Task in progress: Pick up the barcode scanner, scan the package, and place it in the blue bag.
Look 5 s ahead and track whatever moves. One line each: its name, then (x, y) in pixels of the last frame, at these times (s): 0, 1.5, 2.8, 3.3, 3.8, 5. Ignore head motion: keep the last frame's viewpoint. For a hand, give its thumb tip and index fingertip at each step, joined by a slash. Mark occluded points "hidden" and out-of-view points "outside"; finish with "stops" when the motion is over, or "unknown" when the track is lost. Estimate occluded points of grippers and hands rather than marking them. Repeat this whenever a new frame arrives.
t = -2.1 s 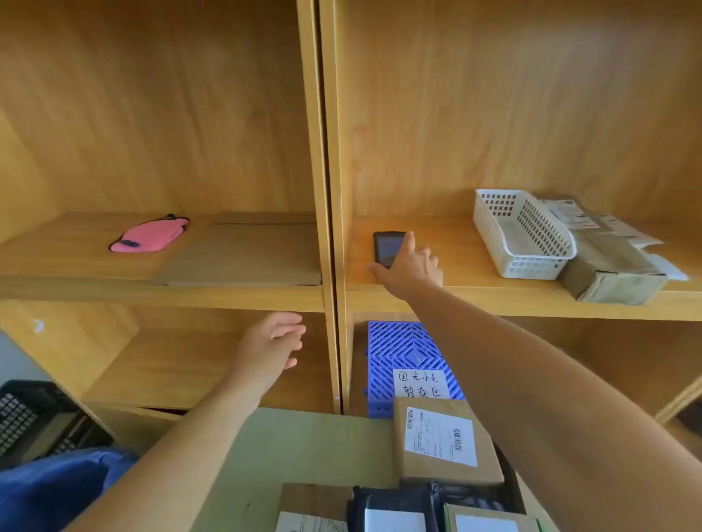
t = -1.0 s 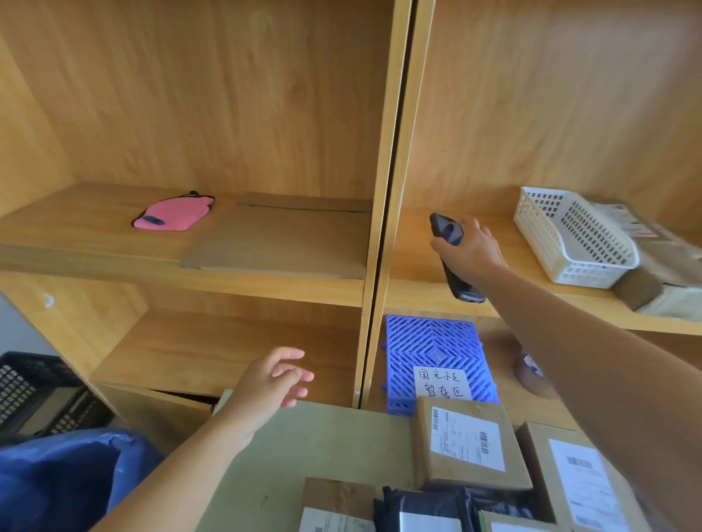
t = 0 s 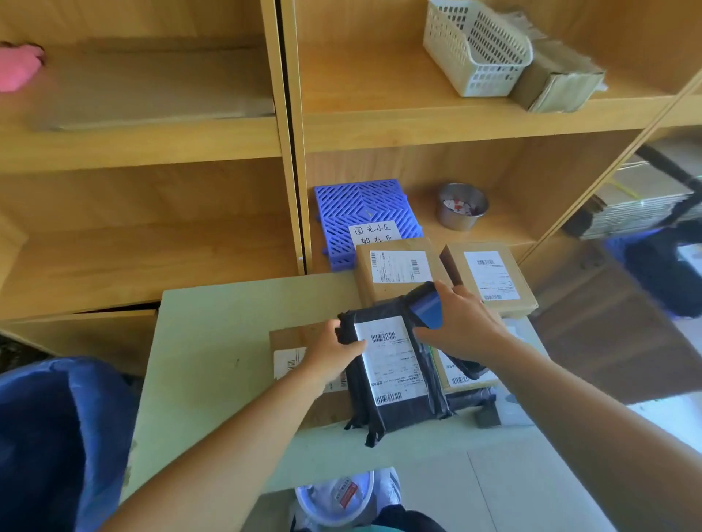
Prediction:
black handheld barcode scanner: (437, 321) (457, 385) (263, 390) (49, 423) outside (20, 427)
black plastic mailer with white label: (389, 364) (382, 363) (176, 422) outside outside outside
left hand: (365, 343)/(346, 326) (372, 360)/(365, 351) (167, 456)/(167, 438) (3, 481)/(6, 471) outside (19, 452)/(17, 452)
right hand: (415, 329)/(436, 282) (441, 398)/(450, 371) (232, 420)/(243, 368) (10, 442)/(37, 378) outside outside/(14, 400)

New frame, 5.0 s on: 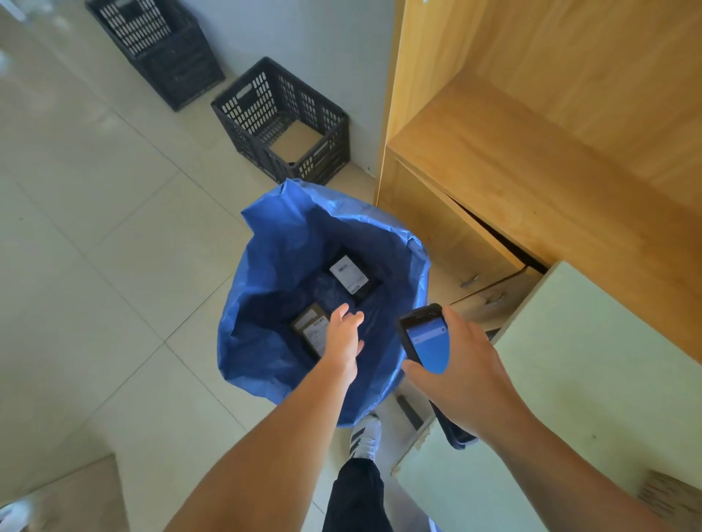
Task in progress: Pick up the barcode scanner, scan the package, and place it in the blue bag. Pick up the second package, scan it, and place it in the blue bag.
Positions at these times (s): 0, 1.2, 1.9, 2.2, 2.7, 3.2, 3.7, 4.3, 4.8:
black handheld barcode scanner: (432, 358) outside outside outside outside outside outside outside outside
left hand: (361, 315)/(352, 304) outside outside outside outside outside outside outside outside
right hand: (403, 357)/(433, 312) outside outside outside outside outside outside outside outside

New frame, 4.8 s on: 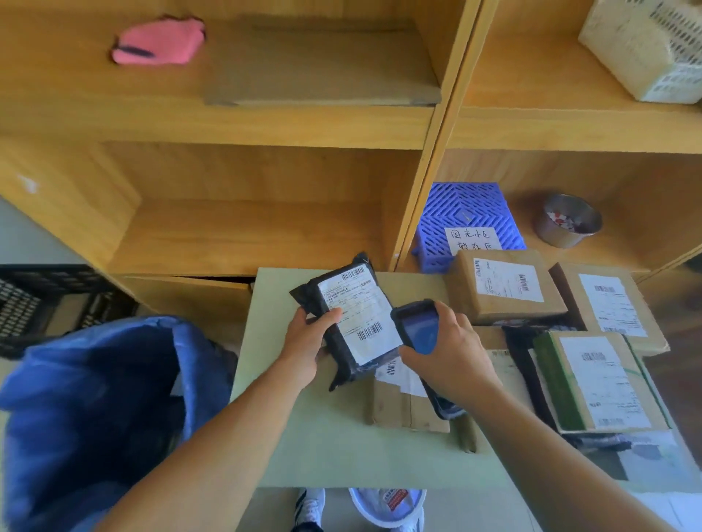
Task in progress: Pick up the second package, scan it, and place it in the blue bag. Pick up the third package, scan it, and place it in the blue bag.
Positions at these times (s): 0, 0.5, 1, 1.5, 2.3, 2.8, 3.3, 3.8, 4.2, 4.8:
black handheld barcode scanner: (424, 342) (256, 344) (175, 376) (153, 381) (150, 358) (283, 338) (436, 373) (469, 393) (471, 390) (390, 357)
black plastic mailer with white label: (353, 316) (217, 346) (152, 447) (181, 415) (173, 372) stops
taped brown cardboard box: (404, 393) (404, 393) (404, 393) (404, 393) (404, 393) (404, 393) (401, 370) (418, 367) (421, 363) (345, 319)
left hand: (341, 314)/(330, 304) (166, 365)/(157, 357) (78, 467)/(68, 486) (110, 420)/(110, 435) (121, 407)/(124, 401) (244, 329)/(248, 320) (380, 356)/(386, 357) (408, 367)/(403, 359) (406, 379)/(397, 348) (326, 320)/(319, 292)
right hand: (397, 344)/(432, 297) (231, 356)/(253, 303) (147, 394)/(171, 336) (129, 397)/(154, 345) (129, 374)/(144, 326) (265, 349)/(285, 301) (415, 377)/(448, 334) (448, 396)/(482, 358) (451, 393)/(484, 353) (375, 374)/(388, 329)

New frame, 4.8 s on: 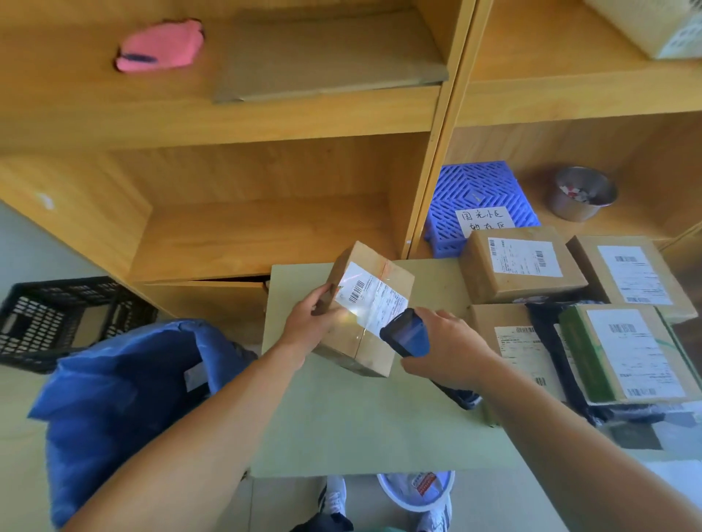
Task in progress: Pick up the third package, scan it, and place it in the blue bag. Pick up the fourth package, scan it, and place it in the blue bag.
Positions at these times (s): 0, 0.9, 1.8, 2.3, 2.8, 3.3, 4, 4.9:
black handheld barcode scanner: (414, 341) (381, 341) (211, 383) (194, 379) (202, 363) (229, 364) (467, 368) (691, 416)
taped brown cardboard box: (364, 308) (339, 312) (168, 417) (206, 415) (189, 375) stops
cardboard box with green sides: (625, 353) (625, 353) (625, 353) (625, 353) (625, 353) (625, 353) (625, 353) (597, 347)
left hand: (346, 310)/(337, 283) (306, 320)/(294, 304) (100, 447)/(97, 450) (159, 414)/(162, 431) (168, 394)/(161, 410) (177, 383)/(182, 369) (389, 335)/(384, 320) (626, 361)/(573, 339)
right hand: (400, 359)/(409, 314) (364, 356)/(382, 301) (195, 402)/(207, 349) (180, 395)/(190, 345) (189, 378)/(198, 331) (212, 380)/(230, 322) (446, 380)/(483, 320) (661, 416)/outside

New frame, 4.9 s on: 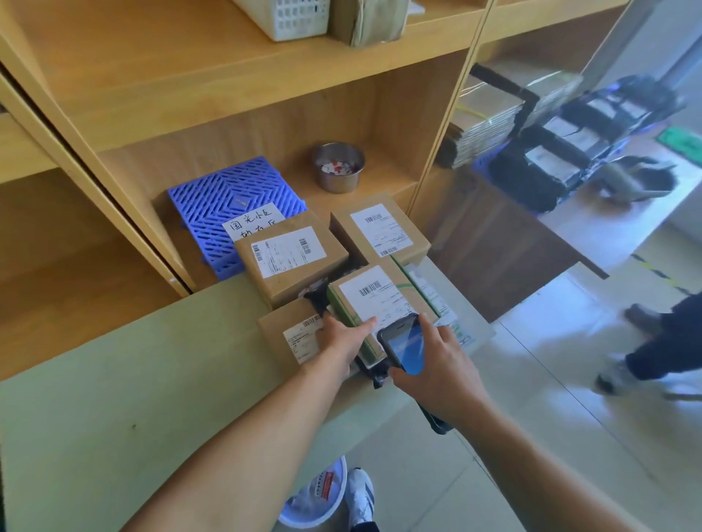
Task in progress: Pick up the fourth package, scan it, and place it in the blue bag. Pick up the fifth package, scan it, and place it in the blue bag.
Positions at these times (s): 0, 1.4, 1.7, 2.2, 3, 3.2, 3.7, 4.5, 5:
black handheld barcode scanner: (408, 352) (339, 360) (313, 368) (137, 447) outside outside outside (70, 480) (340, 361)
cardboard box with green sides: (375, 304) (289, 310) (272, 314) (63, 451) outside outside outside stops
left hand: (376, 317)/(343, 312) (275, 341)/(254, 330) (253, 349)/(237, 342) outside/(13, 527) outside outside outside outside (268, 347)/(270, 338)
right hand: (387, 366)/(421, 307) (317, 377)/(345, 309) (292, 391)/(321, 314) (106, 482)/(126, 380) outside outside outside (39, 519)/(67, 408) (321, 383)/(339, 310)

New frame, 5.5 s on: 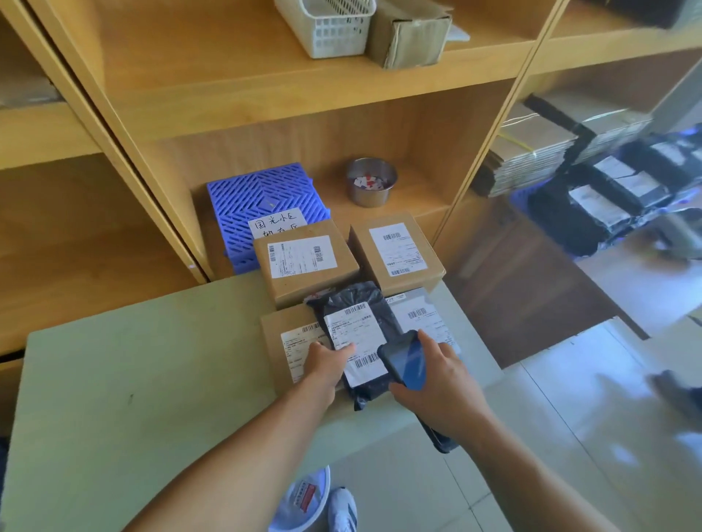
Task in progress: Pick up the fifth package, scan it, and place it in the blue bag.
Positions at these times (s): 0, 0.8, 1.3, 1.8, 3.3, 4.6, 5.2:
black handheld barcode scanner: (409, 371) (417, 356) (356, 351) (325, 376) outside outside outside
black plastic mailer with white label: (358, 340) (351, 332) (297, 322) (257, 321) outside outside outside
left hand: (352, 348)/(337, 349) (345, 334)/(338, 331) (287, 330)/(264, 302) (252, 334)/(243, 310) outside outside outside
right hand: (391, 380)/(419, 325) (396, 369)/(427, 315) (334, 367)/(363, 302) (304, 400)/(325, 337) outside outside outside

